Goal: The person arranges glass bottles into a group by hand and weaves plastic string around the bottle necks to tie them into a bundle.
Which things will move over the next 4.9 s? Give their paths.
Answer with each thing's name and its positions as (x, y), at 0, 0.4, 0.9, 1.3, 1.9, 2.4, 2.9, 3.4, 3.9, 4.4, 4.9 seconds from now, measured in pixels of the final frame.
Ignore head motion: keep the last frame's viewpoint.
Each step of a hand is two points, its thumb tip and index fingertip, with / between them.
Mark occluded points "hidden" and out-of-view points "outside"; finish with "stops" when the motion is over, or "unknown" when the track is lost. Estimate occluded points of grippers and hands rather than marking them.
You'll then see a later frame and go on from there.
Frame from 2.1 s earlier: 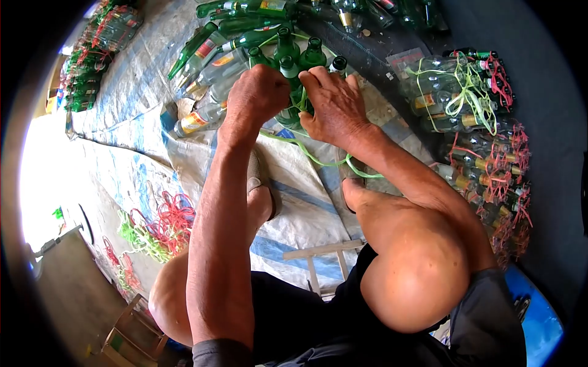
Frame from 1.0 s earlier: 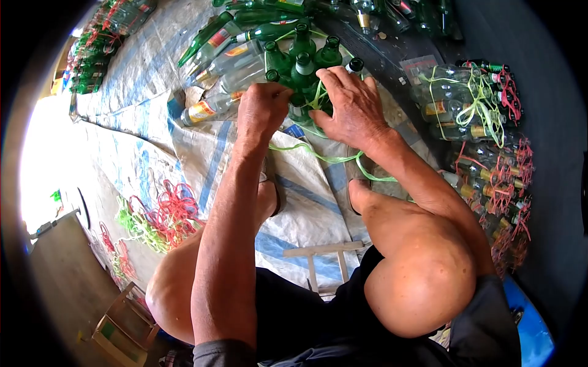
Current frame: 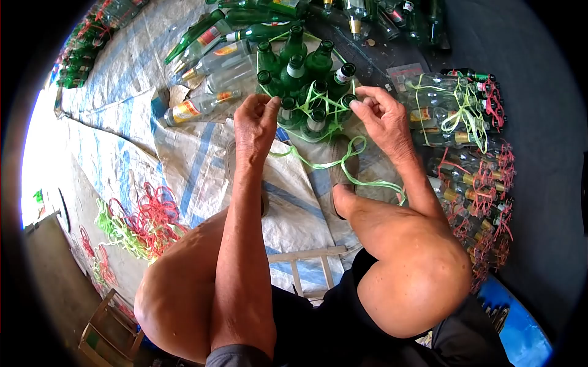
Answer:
light green plastic string: (311, 110) (306, 110) (279, 104) (277, 100) (277, 97) (283, 96) (291, 94) (298, 93) (303, 90) stops
left hand: (277, 99)/(274, 103) (275, 99)/(277, 100) (273, 104)/(275, 104) (275, 98)/(276, 101) (280, 94)/(280, 103) (280, 91)/(282, 101) (283, 92)/(287, 98) (283, 91)/(288, 96) stops
right hand: (353, 105)/(357, 93) (338, 83)/(331, 77) (296, 88)/(279, 91) (306, 93)/(277, 99) (300, 91)/(282, 89) (302, 89)/(303, 85) (310, 85)/(316, 81) (330, 84)/(334, 80) (333, 77)/(337, 77) (333, 73)/(339, 74) (331, 73)/(335, 77)

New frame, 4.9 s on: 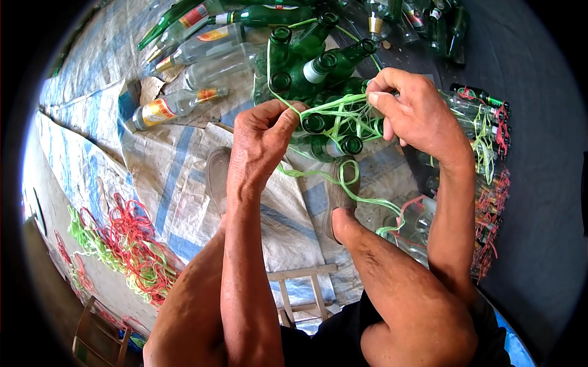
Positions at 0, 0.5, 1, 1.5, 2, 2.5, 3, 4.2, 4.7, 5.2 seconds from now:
light green plastic string: (329, 106) (329, 104) (328, 106) (331, 107) (326, 108) (328, 110) (329, 115) (339, 133) (336, 135) (333, 128)
left hand: (301, 108)/(303, 109) (302, 108)/(303, 109) (300, 111)/(305, 109) (289, 111)/(289, 109) (278, 113)/(262, 82) (280, 111)/(273, 72) (284, 123)/(278, 92) (310, 137)/(298, 129) (318, 111)/(308, 108) (311, 98)/(303, 98)
right hand: (372, 95)/(372, 99) (373, 94)/(373, 99) (369, 87)/(367, 91) (374, 101)/(370, 93) (346, 146)/(373, 101) (340, 158)/(355, 140) (360, 158)/(372, 148) (352, 145)/(371, 113) (352, 141)/(373, 122) (350, 143)/(368, 110)

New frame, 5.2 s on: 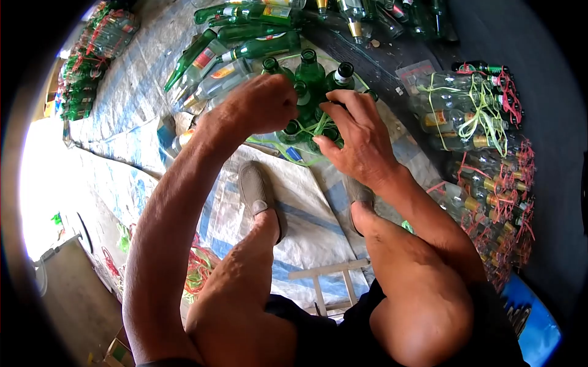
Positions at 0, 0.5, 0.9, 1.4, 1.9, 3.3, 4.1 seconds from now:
light green plastic string: (312, 128) (312, 126) (314, 127) (318, 125) (316, 127) (278, 121) (286, 110)
left hand: (288, 110)/(285, 112) (284, 112)/(280, 114) (276, 119)/(273, 118) (273, 127)/(268, 124) (274, 127)/(273, 129) (280, 116)/(278, 126) (277, 116)/(281, 119)
right hand: (325, 137)/(326, 108) (325, 137)/(326, 106) (325, 135)/(322, 105) (324, 137)/(320, 105) (345, 111)/(341, 90) (298, 114)/(285, 108) (309, 93)/(315, 86)

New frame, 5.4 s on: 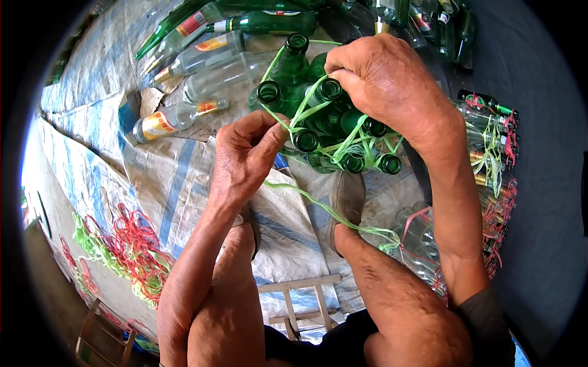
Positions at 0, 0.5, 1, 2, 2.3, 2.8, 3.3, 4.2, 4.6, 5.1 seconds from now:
bundle of green glass bottles: (323, 106) (323, 106) (323, 106) (323, 106) (323, 106) (323, 106) (323, 106) (327, 109) (334, 110) (341, 114)
light green plastic string: (301, 116) (298, 119) (292, 116) (301, 108) (294, 109) (291, 111) (290, 111) (292, 117) (311, 129) (354, 164)
left hand: (288, 125)/(287, 129) (278, 135)/(275, 135) (265, 127)/(262, 123) (276, 93)/(276, 85) (285, 72)/(277, 68) (268, 69)/(265, 69) (258, 74)/(257, 83) (256, 76)/(258, 84) (264, 107)/(263, 115) (319, 183)/(315, 184)
right hand: (341, 69)/(336, 63) (348, 83)/(349, 78) (296, 154)/(342, 80) (303, 147)/(339, 78) (302, 146)/(338, 80) (304, 145)/(341, 79) (332, 159)/(369, 100) (372, 169)/(387, 148) (398, 150)/(410, 130) (420, 99)/(413, 74)

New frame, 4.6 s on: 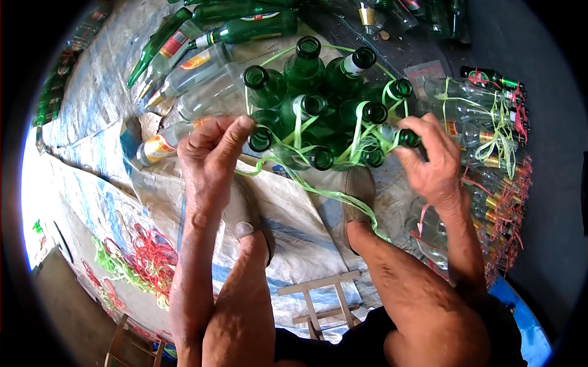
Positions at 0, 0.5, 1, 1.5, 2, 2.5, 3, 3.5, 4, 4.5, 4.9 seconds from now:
bundle of green glass bottles: (323, 110) (331, 113) (332, 114) (334, 114) (342, 103) stops
light green plastic string: (298, 136) (348, 166) (343, 164) (344, 165) (373, 151) (374, 154) (368, 155) (333, 169) stops
left hand: (246, 122)/(248, 129) (314, 190)/(311, 191) (309, 186)/(305, 181) (309, 188)/(307, 183) (356, 186)/(353, 192) (351, 183)/(353, 185) (342, 181)/(344, 179) (337, 172)/(332, 181) (334, 170)/(329, 183) (331, 170)/(327, 181) (329, 170)/(328, 180)
right hand: (395, 145)/(404, 122) (413, 85)/(399, 59) (383, 167)/(389, 136) (359, 167)/(370, 142) (397, 144)/(393, 116) (393, 144)/(391, 114) (416, 153)/(393, 137) (370, 167)/(349, 166) (370, 169)/(340, 171) (369, 158)/(338, 167) (366, 158)/(350, 160)

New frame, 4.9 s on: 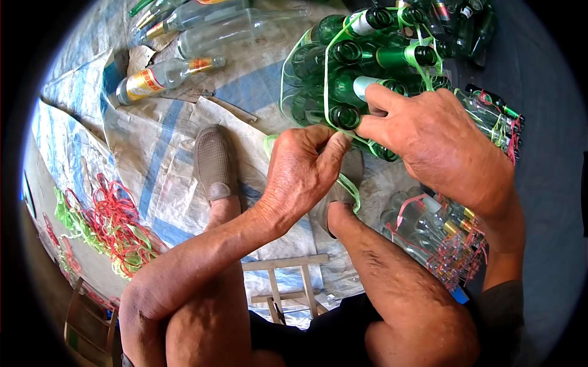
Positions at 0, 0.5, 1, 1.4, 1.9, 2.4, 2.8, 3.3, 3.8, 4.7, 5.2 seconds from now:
light green plastic string: (351, 134) (359, 137) (366, 138) (365, 139) (366, 138) (366, 141) (381, 133) (386, 124) (386, 119) (375, 115) (371, 117)
left hand: (346, 137)/(337, 149) (352, 141)/(343, 152) (356, 143)/(346, 152) (355, 144)/(342, 156) (363, 144)/(348, 158) (361, 144)/(348, 158) (361, 146)/(346, 157) (364, 144)/(354, 152) (361, 144)/(358, 150) (344, 139)/(340, 145) (325, 139)/(327, 134)
right hand: (397, 132)/(380, 130) (400, 135)/(390, 129) (397, 127)/(399, 126) (387, 138)/(386, 128) (397, 128)/(385, 122) (384, 139)/(377, 134) (411, 127)/(409, 117) (419, 112)/(421, 102) (420, 87)/(418, 77) (398, 69)/(388, 62) (375, 136)/(392, 74)

